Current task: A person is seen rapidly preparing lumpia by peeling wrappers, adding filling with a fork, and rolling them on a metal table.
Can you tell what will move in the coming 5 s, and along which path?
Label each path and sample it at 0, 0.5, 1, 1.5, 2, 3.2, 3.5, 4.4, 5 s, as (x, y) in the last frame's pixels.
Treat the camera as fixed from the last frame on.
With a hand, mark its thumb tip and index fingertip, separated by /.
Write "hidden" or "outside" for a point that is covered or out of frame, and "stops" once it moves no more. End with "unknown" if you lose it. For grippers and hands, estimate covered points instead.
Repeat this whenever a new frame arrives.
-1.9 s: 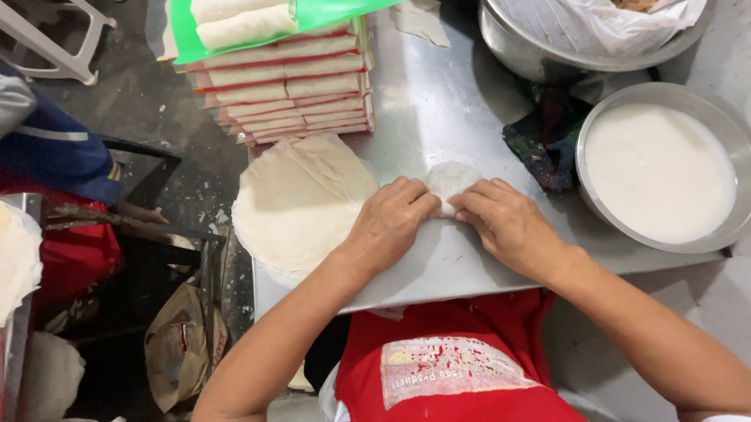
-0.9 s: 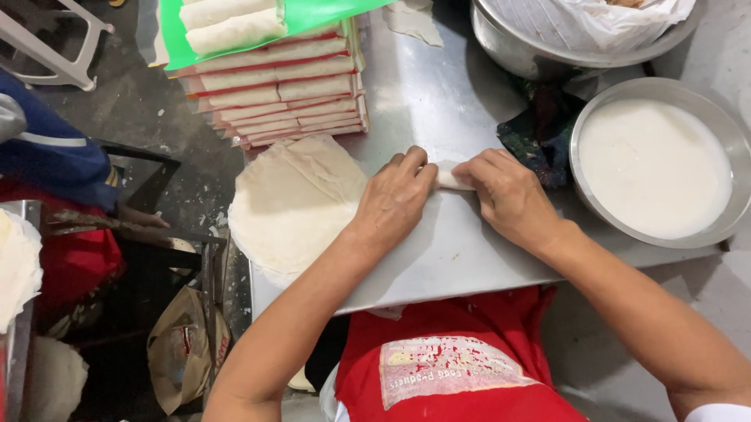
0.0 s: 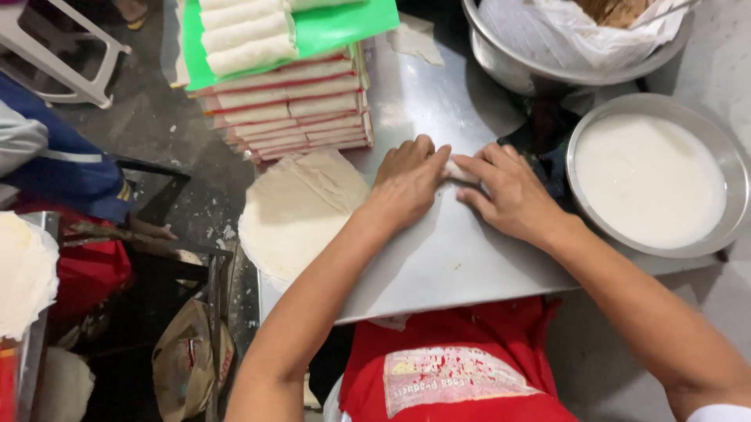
rolled lumpia: (454, 171) (442, 166) (319, 12) (311, 12) (309, 16) hidden hidden hidden hidden
stack of round wrappers: (307, 218) (307, 218) (307, 218) (307, 218) (307, 218) (368, 231) (362, 239) (333, 228) (280, 229)
thin round wrapper: hidden hidden hidden hidden hidden (375, 225) (365, 212) (471, 165) (422, 222)
left hand: (445, 168)/(448, 151) (431, 171)/(436, 154) (268, 46)/(269, 31) (277, 44)/(269, 15) (303, 46)/(285, 1) (321, 283)/(282, 231) (353, 263)/(274, 210) (307, 188)/(298, 159) (370, 201)/(385, 180)
right hand: (461, 192)/(455, 162) (454, 172)/(441, 158) (355, 6)/outside outside/(347, 1) unknown

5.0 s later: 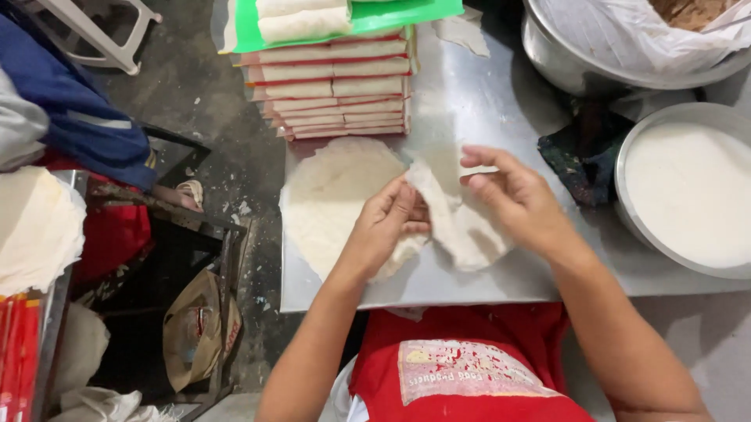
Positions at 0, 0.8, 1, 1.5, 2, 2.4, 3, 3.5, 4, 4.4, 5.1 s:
thin round wrapper: (460, 213) (457, 216) (454, 217) (452, 214) (441, 185) (446, 195) (439, 198) (497, 168) (570, 183) (489, 183) (496, 175)
thin round wrapper: hidden hidden hidden hidden hidden hidden hidden (397, 192) (387, 202) (378, 205) (382, 217)
left hand: (410, 186)/(425, 166) (400, 192)/(397, 146) (402, 190)/(402, 148) (400, 185)/(405, 151) (402, 182)/(396, 140) (407, 194)/(410, 147) (421, 178)/(422, 173) (353, 169)/(365, 173) (345, 180)/(335, 162) (316, 217)/(309, 187) (372, 225)/(351, 181)
right hand: (477, 179)/(471, 149) (426, 199)/(424, 187) (422, 203)/(421, 191) (437, 188)/(431, 170) (457, 171)/(444, 159) (437, 178)/(441, 159) (447, 175)/(447, 165) (538, 135)/(536, 126) (586, 152)/(576, 138) (496, 172)/(500, 148) (394, 220)/(382, 211)

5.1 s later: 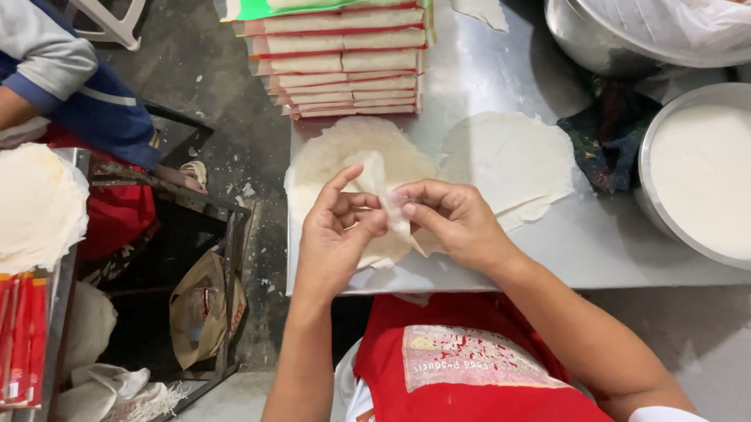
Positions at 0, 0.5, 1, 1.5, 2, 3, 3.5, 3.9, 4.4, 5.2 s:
thin round wrapper: (390, 205) (418, 200) (423, 196) (428, 199) (426, 211) stops
left hand: (380, 214)/(359, 168) (410, 220)/(388, 164) (408, 203)/(397, 163) (392, 199)/(417, 186) (400, 236)/(393, 200) (408, 240)/(402, 203) (411, 246)/(396, 199) (416, 249)/(397, 199) (415, 245)/(401, 203) (424, 249)/(412, 195)
right hand: (403, 209)/(390, 199) (429, 198)/(421, 189) (443, 209)/(436, 205) (451, 240)/(435, 255) (438, 242)/(427, 241) (435, 234)/(427, 228) (428, 237)/(420, 229) (428, 243)/(424, 226) (439, 237)/(432, 212) (443, 239)/(435, 215)

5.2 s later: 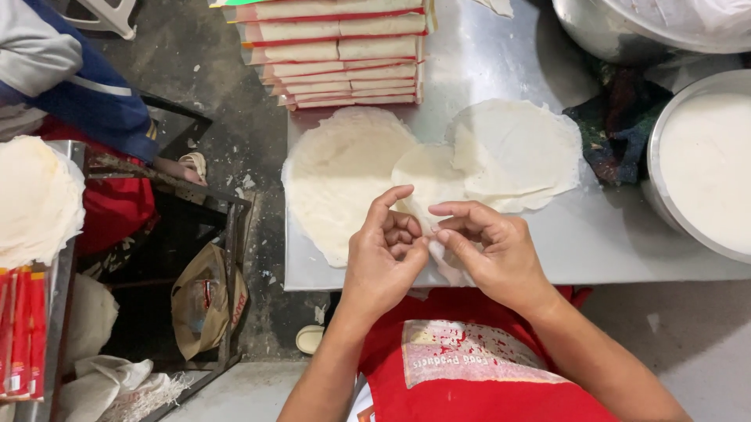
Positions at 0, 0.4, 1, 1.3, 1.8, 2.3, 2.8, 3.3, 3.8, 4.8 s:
thin round wrapper: (429, 209) (429, 208) (426, 209) (426, 210) (432, 256) (443, 209) (440, 206) stops
left hand: (421, 245)/(409, 190) (417, 241)/(407, 187) (413, 235)/(409, 199) (406, 232)/(405, 201) (366, 252)/(443, 188) (406, 231)/(389, 188) (380, 216)/(385, 208) (396, 256)/(377, 193) (388, 236)/(371, 186) (412, 249)/(388, 180)
right hand: (441, 235)/(433, 211) (444, 233)/(436, 210) (438, 233)/(425, 211) (440, 232)/(427, 209) (440, 228)/(431, 212) (464, 221)/(451, 215) (446, 239)/(431, 241) (439, 242)/(430, 240) (438, 241)/(429, 240) (425, 245)/(421, 226)

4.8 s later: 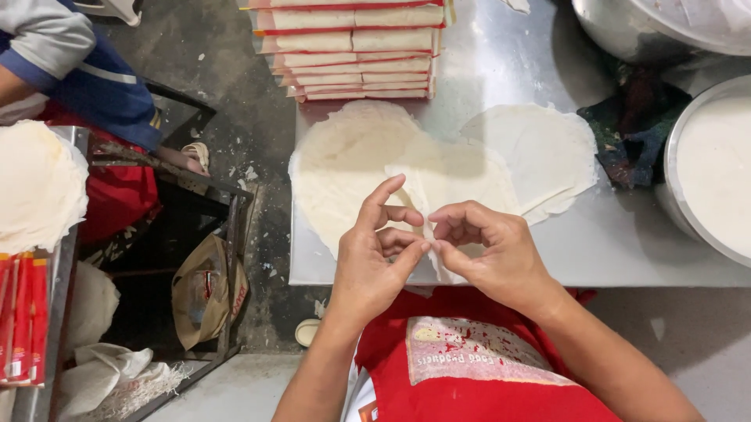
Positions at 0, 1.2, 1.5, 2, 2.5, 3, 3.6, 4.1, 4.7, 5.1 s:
left hand: (422, 249)/(400, 178) (423, 248)/(406, 183) (425, 243)/(406, 184) (434, 250)/(417, 189) (429, 248)/(417, 188) (416, 237)/(396, 190) (426, 272)/(413, 207) (427, 269)/(421, 205) (425, 270)/(428, 207) (421, 259)/(404, 197)
right hand: (435, 245)/(432, 226) (436, 254)/(434, 219) (442, 246)/(436, 213) (450, 243)/(442, 217) (453, 241)/(445, 215) (454, 225)/(437, 206) (451, 243)/(438, 227) (444, 264)/(429, 238) (445, 254)/(433, 232) (448, 250)/(432, 226)

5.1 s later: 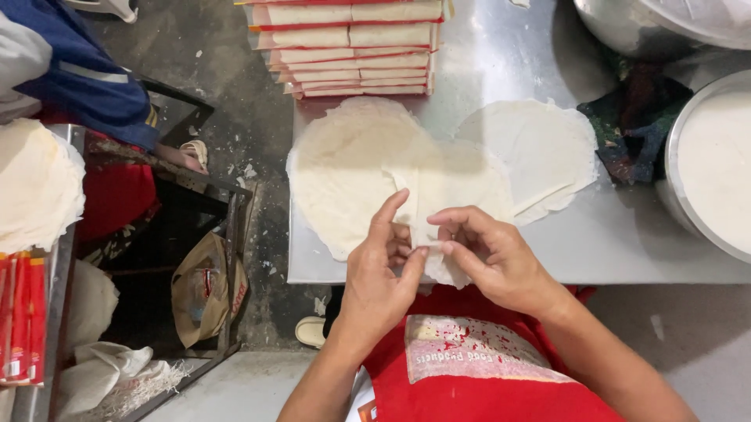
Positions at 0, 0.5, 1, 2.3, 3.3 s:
thin round wrapper: (449, 206) (445, 211) (444, 226) (488, 196) (506, 202)
thin round wrapper: hidden hidden hidden (409, 230) (369, 180)
left hand: (420, 255)/(402, 192) (405, 248)/(396, 192) (407, 225)/(410, 199) (373, 200)/(392, 185) (297, 168)/(296, 150)
right hand: (447, 245)/(431, 221) (455, 214)/(449, 198) (460, 215)/(451, 213) (548, 159)/(546, 151) (530, 169)/(536, 136)

